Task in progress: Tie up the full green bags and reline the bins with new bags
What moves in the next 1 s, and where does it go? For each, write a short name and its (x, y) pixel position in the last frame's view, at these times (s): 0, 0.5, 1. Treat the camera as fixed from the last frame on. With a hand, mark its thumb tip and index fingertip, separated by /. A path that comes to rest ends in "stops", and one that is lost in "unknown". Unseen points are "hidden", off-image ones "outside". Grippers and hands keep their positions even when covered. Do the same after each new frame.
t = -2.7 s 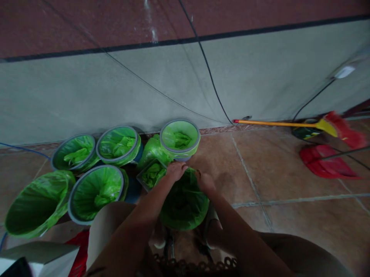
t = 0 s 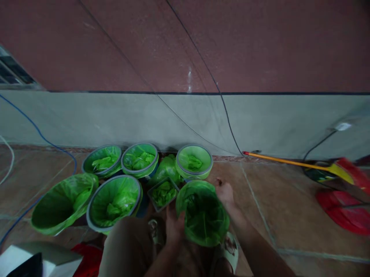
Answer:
right hand: (217, 181)/(215, 181) (207, 169)/(207, 174) (215, 179)/(214, 182)

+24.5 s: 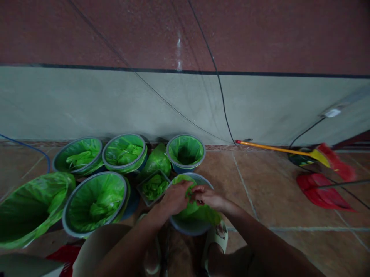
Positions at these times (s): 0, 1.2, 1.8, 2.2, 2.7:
green bag with white drawstring: (195, 206) (189, 199) (189, 197) (191, 202) (190, 203)
left hand: (187, 197)/(193, 187) (180, 194)/(186, 199) (171, 187)/(177, 185) (201, 189)/(204, 186) (205, 187)/(208, 195)
right hand: (191, 198)/(191, 198) (190, 200)/(188, 198) (193, 187)/(192, 191) (201, 171)/(198, 171) (208, 163)/(203, 162)

